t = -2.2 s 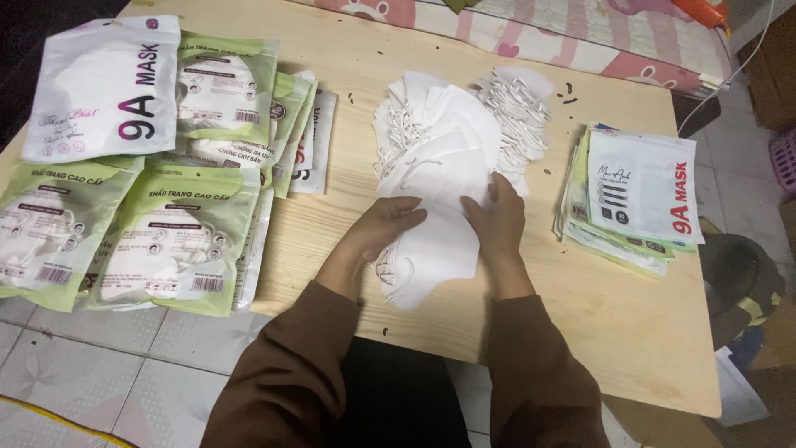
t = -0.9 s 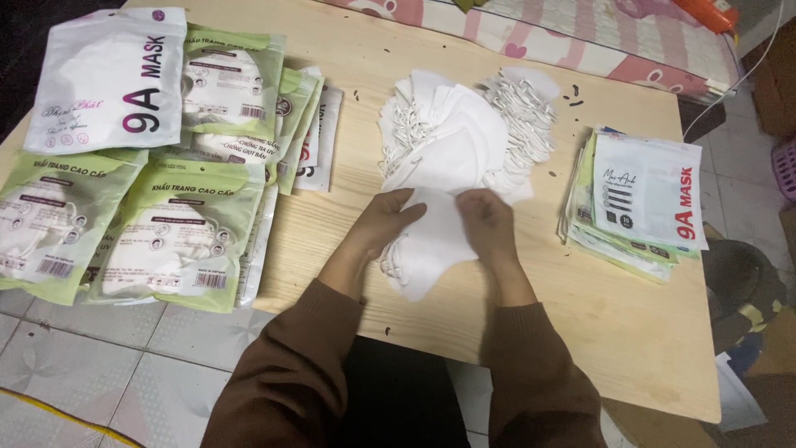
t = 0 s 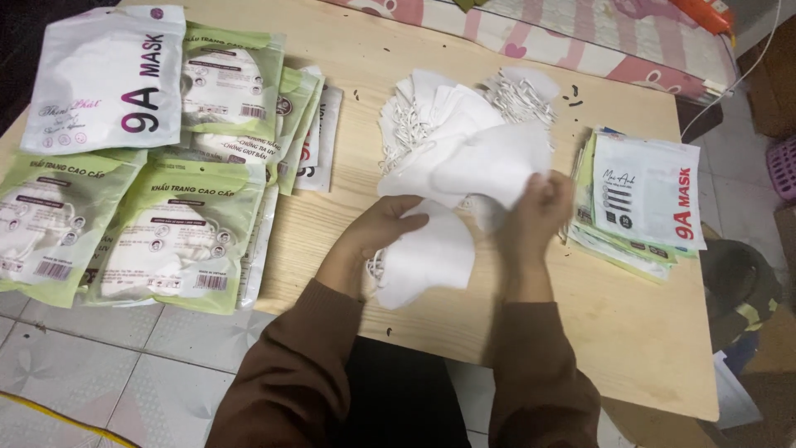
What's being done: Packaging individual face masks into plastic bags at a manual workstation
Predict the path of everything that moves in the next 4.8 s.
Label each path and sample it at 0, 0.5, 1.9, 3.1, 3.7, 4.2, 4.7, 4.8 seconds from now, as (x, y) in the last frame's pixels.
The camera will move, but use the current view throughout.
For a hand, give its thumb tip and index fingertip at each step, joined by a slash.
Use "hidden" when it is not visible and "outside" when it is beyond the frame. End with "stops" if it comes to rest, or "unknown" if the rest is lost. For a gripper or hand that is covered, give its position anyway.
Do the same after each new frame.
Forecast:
stack of white face masks: (423, 256) (423, 252) (411, 281) (421, 276) (423, 257) (421, 248) (427, 254) (426, 254)
white folded face mask: (495, 165) (439, 236) hidden hidden hidden hidden hidden hidden
white folded face mask: hidden hidden (420, 185) (452, 192) (476, 196) (545, 240) (441, 241) (437, 240)
left hand: (427, 219)/(434, 204) (414, 192)/(420, 186) (432, 249)/(447, 236) (437, 243)/(450, 233) (424, 218)/(434, 204) (422, 206)/(424, 197) (424, 200)/(433, 201) (421, 204)/(432, 203)
right hand: (537, 178)/(538, 176) (472, 211)/(472, 206) (425, 140)/(473, 83) (486, 193)/(501, 183) (516, 184)/(523, 181) (553, 187)/(569, 181) (467, 200)/(473, 193) (463, 201)/(468, 195)

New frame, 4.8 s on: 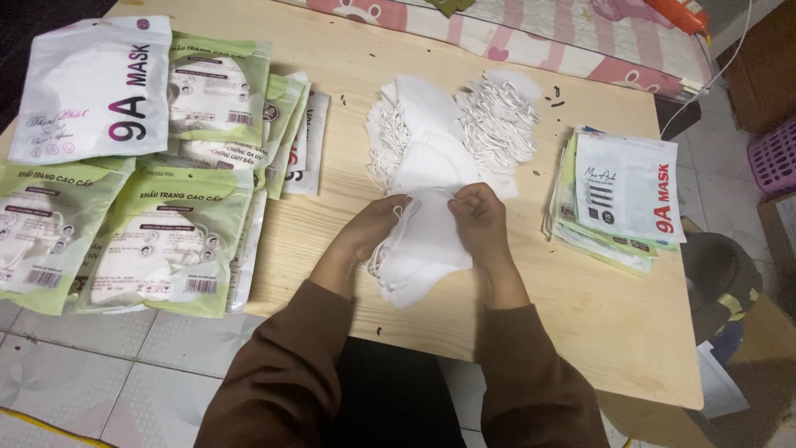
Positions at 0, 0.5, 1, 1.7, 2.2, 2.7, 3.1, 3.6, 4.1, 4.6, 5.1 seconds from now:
stack of white face masks: (417, 255) (414, 256) (420, 255) (360, 214) (394, 218) (408, 243) (406, 233) (351, 212) (409, 232) (417, 240) (407, 240)
white folded face mask: hidden hidden hidden (430, 185) (468, 180) (431, 224) (414, 225) hidden hidden hidden hidden
small bunch of white face masks: hidden hidden hidden hidden hidden (437, 157) (437, 157) (422, 187) (478, 221) stops
left hand: (410, 207)/(421, 205) (417, 208)/(423, 201) (413, 203)/(421, 202) (342, 181)/(347, 161) (375, 187)/(377, 170) (394, 186)/(401, 178) (396, 191)/(396, 176) (340, 172)/(347, 157) (397, 195)/(395, 178) (404, 209)/(417, 202) (399, 210)/(413, 201)
right hand: (452, 203)/(457, 196) (466, 188)/(469, 186) (440, 214)/(444, 200) (429, 207)/(460, 168) (482, 179)/(487, 179) (452, 201)/(452, 198) (450, 197)/(449, 198) (424, 185)/(469, 134) (490, 214)/(520, 167) (488, 210)/(504, 200) (487, 201)/(489, 196)

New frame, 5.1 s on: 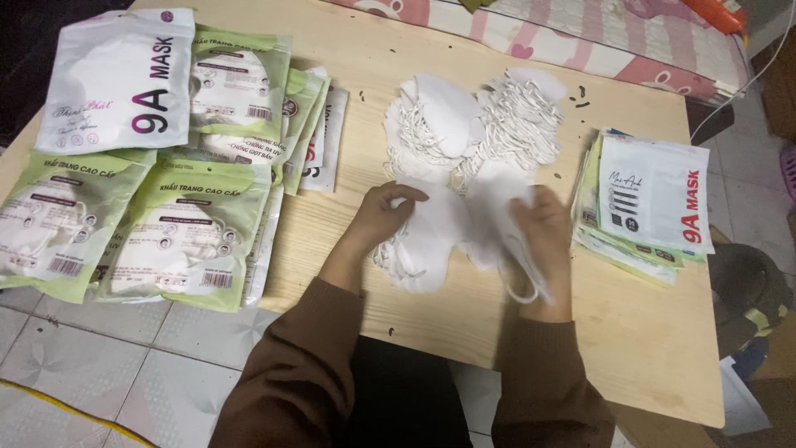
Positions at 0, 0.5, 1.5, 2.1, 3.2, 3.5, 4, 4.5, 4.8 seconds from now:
stack of white face masks: (419, 236) (426, 246) (423, 238) (431, 250) (423, 236) stops
white folded face mask: (510, 227) (438, 240) hidden hidden hidden hidden hidden hidden hidden
white folded face mask: hidden hidden (501, 236) (444, 249) hidden hidden hidden hidden hidden
white folded face mask: hidden hidden hidden hidden (520, 202) (509, 236) (440, 241) hidden hidden
left hand: (412, 206)/(427, 197) (435, 207)/(438, 203) (417, 191)/(426, 192) (435, 204)/(448, 204) (415, 193)/(425, 190) (417, 194)/(426, 193) (428, 195)/(440, 195) (425, 196)/(435, 193) (422, 194)/(429, 194)
right hand: (503, 199)/(505, 195) (465, 199)/(464, 194) (543, 189)/(549, 187) (458, 210)/(464, 203) (575, 191)/(576, 188) (547, 187)/(546, 189) (463, 204)/(465, 195) (512, 194)/(539, 178) (513, 204)/(530, 191)

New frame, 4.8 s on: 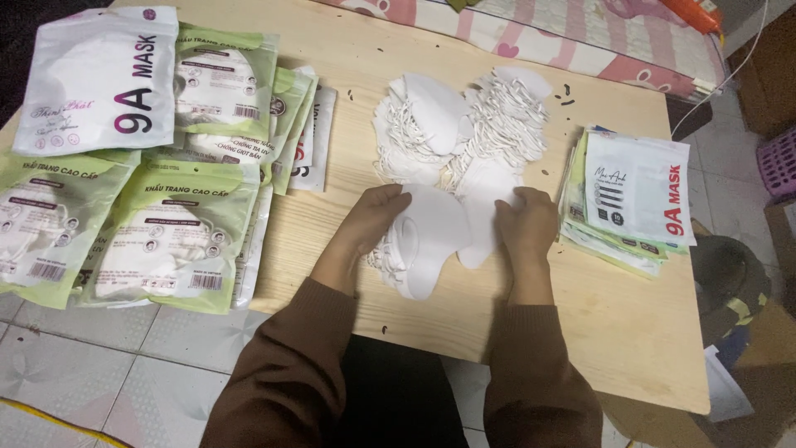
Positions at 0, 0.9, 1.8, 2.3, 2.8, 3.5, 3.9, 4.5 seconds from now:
white folded face mask: (488, 212) (523, 191) (434, 243) hidden hidden hidden hidden hidden
white folded face mask: hidden hidden hidden (488, 207) (487, 207) (450, 230) (430, 241) (429, 241)
right hand: (504, 203)/(520, 190) (575, 188)/(582, 189) (457, 198)/(456, 195) (496, 203)/(523, 179) (495, 201)/(522, 177) (469, 195)/(470, 192) (449, 203)/(451, 198) (444, 206)/(446, 201)

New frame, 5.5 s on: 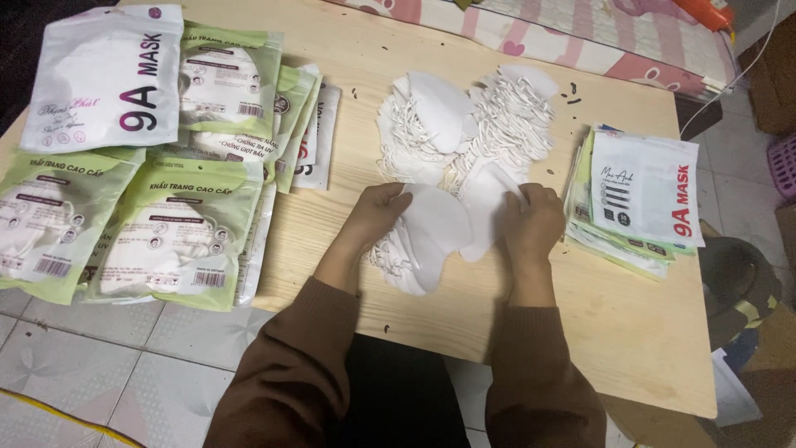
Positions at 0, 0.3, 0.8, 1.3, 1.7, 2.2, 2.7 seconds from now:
white folded face mask: (490, 205) (501, 199) (474, 209) (431, 236) (429, 238) (429, 237) hidden
right hand: (512, 196)/(521, 192) (529, 187)/(544, 183) (522, 188)/(527, 178) (451, 203)/(458, 194) (442, 205)/(449, 196) (444, 201)/(452, 193) (423, 215)/(427, 191)

